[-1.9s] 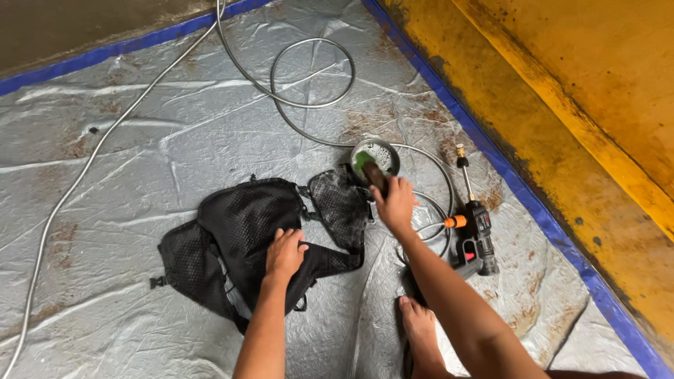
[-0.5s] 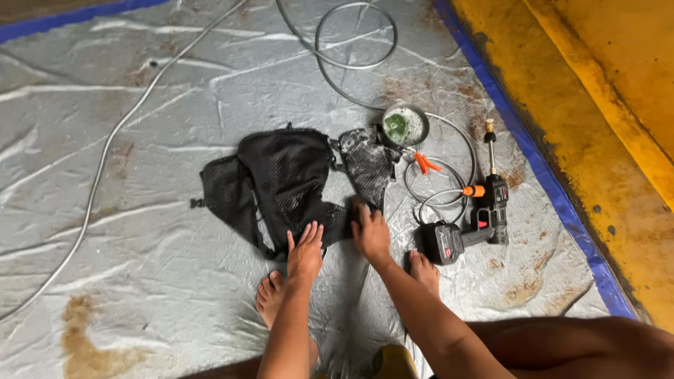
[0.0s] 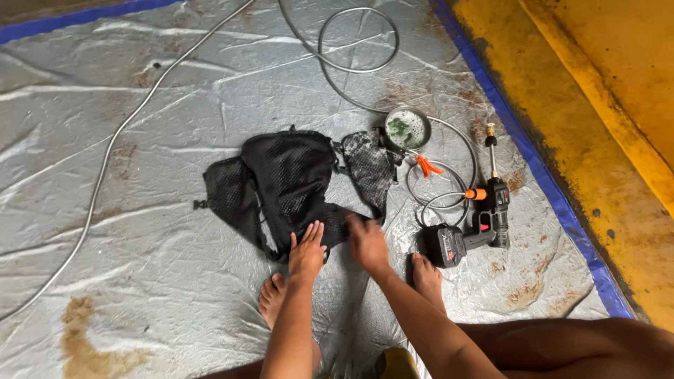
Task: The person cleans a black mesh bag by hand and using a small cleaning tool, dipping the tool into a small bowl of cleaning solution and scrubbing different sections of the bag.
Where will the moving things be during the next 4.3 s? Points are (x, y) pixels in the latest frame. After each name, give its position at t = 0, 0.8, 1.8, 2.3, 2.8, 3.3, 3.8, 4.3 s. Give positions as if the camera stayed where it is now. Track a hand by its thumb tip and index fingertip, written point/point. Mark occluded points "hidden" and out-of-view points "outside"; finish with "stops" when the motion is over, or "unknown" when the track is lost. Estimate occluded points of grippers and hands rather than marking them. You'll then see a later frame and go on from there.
brown wooden scrub brush: (355, 225) (330, 241) (331, 226) (351, 215) (364, 220) (316, 202) (351, 180) (357, 187)
left hand: (325, 246)/(322, 224) (312, 253)/(317, 224) (314, 252)/(317, 223) (313, 252)/(317, 222) (341, 243)/(330, 230) (344, 252)/(335, 221) (352, 237)/(336, 218) (347, 224)/(339, 222)
right hand: (352, 236)/(349, 216) (334, 256)/(324, 239) (333, 247)/(326, 227) (353, 231)/(359, 208) (362, 230)/(370, 221) (317, 213)/(323, 201) (349, 194)/(359, 178) (354, 198)/(364, 190)

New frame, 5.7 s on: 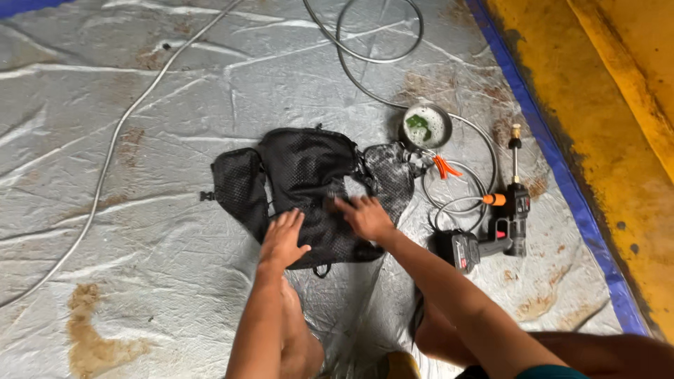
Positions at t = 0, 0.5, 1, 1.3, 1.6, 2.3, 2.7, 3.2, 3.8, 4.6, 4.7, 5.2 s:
black mesh bag: (311, 195) (315, 190) (314, 190) (311, 188) (310, 182) (318, 174) (320, 178) stops
brown wooden scrub brush: (338, 205) (324, 250) (351, 205) (366, 203) (396, 162) (426, 127) (325, 217) (306, 229) (313, 187) (305, 230) (315, 208) (327, 233)
left hand: (309, 250)/(301, 215) (302, 237)/(302, 208) (302, 229)/(304, 202) (318, 218)/(309, 196) (340, 220)/(327, 186) (334, 190)/(328, 177) (300, 247)/(298, 231) (311, 262)/(302, 240) (316, 266)/(310, 232) stops
right hand: (344, 215)/(332, 198) (330, 254)/(315, 245) (349, 221)/(352, 200) (367, 219)/(365, 198) (393, 175)/(399, 158) (421, 140)/(434, 123) (329, 233)/(324, 215) (319, 245)/(310, 235) (314, 208)/(301, 194) (316, 242)/(301, 231) (323, 221)/(310, 204) (337, 244)/(321, 228)

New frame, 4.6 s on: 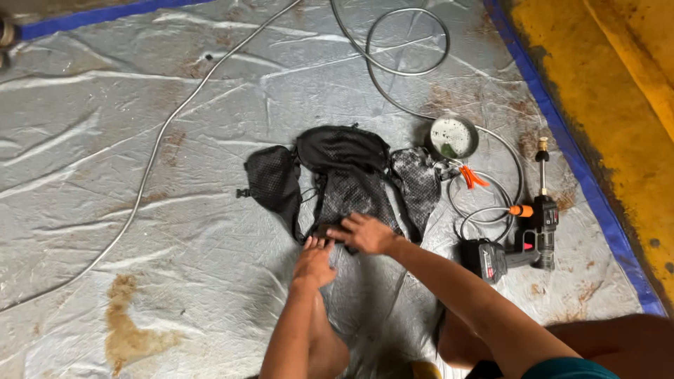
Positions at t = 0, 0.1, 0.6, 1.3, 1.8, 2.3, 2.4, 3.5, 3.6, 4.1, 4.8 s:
brown wooden scrub brush: (330, 231) (339, 211) (351, 234) (361, 226) (364, 243) (413, 225) (382, 234) (392, 208) (381, 211) (384, 188) (329, 225)
left hand: (336, 268)/(333, 238) (334, 265)/(332, 235) (334, 267)/(332, 236) (327, 258)/(333, 234) (346, 256)/(351, 241) (361, 258)/(367, 238) (360, 258)/(366, 239) (374, 273)/(377, 248) (376, 269)/(375, 248) (367, 279)/(364, 242) (357, 290)/(361, 254)
right hand: (340, 242)/(325, 232) (347, 224)/(335, 206) (361, 246)/(345, 230) (369, 241)/(359, 223) (365, 262)/(360, 237) (403, 239)/(413, 222) (381, 251)/(378, 230) (395, 223)/(391, 203) (389, 224)/(378, 207) (385, 203)/(379, 186) (337, 233)/(319, 225)

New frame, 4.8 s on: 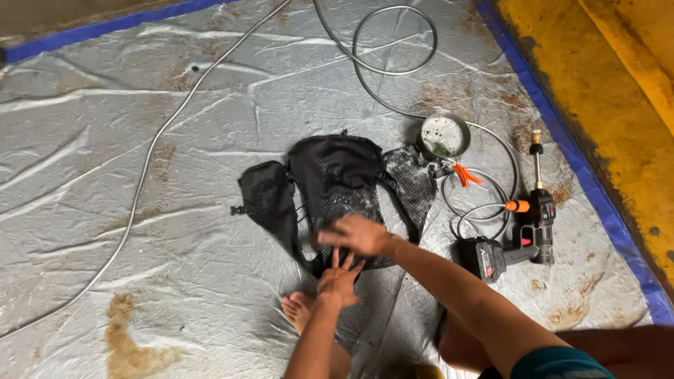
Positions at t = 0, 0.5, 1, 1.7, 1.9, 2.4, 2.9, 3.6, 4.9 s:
brown wooden scrub brush: (327, 236) (327, 195) (331, 194) (323, 245) (328, 206) (341, 193) (349, 232) (364, 231) (364, 213)
left hand: (359, 300)/(362, 264) (356, 298)/(364, 265) (357, 298)/(365, 262) (355, 298)/(365, 262) (357, 296)/(365, 263) (358, 295)/(367, 264) (358, 298)/(366, 262) (359, 296)/(366, 262) (362, 272)/(362, 240)
right hand: (336, 244)/(318, 237) (340, 205)/(322, 194) (338, 208)/(329, 189) (353, 254)/(318, 250) (341, 218)/(321, 205) (345, 213)/(336, 193) (372, 239)/(346, 230) (374, 242)/(373, 219) (374, 224)/(374, 204)

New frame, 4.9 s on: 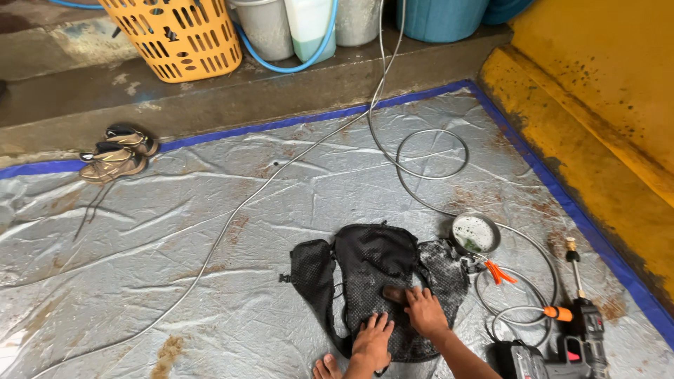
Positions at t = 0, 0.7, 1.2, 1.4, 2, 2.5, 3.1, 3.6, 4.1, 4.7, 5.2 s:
brown wooden scrub brush: (396, 295) (394, 303) (395, 314) (396, 312) (398, 286) (390, 276) (439, 242) (473, 236) (448, 226) (398, 262) (371, 272)
left hand: (389, 355)/(392, 321) (389, 355)/(382, 308) (387, 367)/(381, 318) (387, 365)/(381, 318) (393, 336)/(383, 295) (392, 338)/(383, 296) (391, 335)/(394, 291) (392, 337)/(397, 284) (392, 339)/(396, 285) (394, 340)/(377, 296) (393, 342)/(377, 297)
right hand: (405, 308)/(406, 288) (403, 320)/(406, 298) (403, 331)/(407, 311) (403, 328)/(408, 312) (406, 300)/(403, 278) (394, 290)/(397, 275) (436, 252)/(450, 243) (467, 242)/(473, 230) (448, 240)/(452, 228) (406, 274)/(396, 259) (382, 279)/(365, 269)

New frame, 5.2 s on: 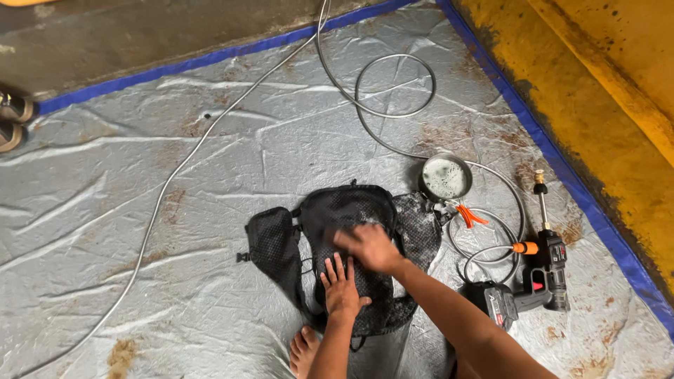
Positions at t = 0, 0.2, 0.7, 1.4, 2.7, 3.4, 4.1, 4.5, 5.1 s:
brown wooden scrub brush: (340, 237) (358, 210) (318, 262) (317, 217) (312, 225) (325, 196) (346, 185) (357, 182) (342, 223)
left hand: (370, 300)/(349, 258) (371, 300)/(350, 256) (372, 302)/(351, 266) (374, 300)/(354, 259) (347, 271)/(330, 236) (342, 276)/(332, 238) stops
right hand: (353, 242)/(333, 235) (362, 226)/(358, 207) (339, 267)/(315, 264) (340, 233)/(312, 224) (329, 234)/(313, 227) (332, 209)/(322, 196) (347, 197)/(343, 184) (353, 196)/(358, 178) (358, 234)/(338, 225)

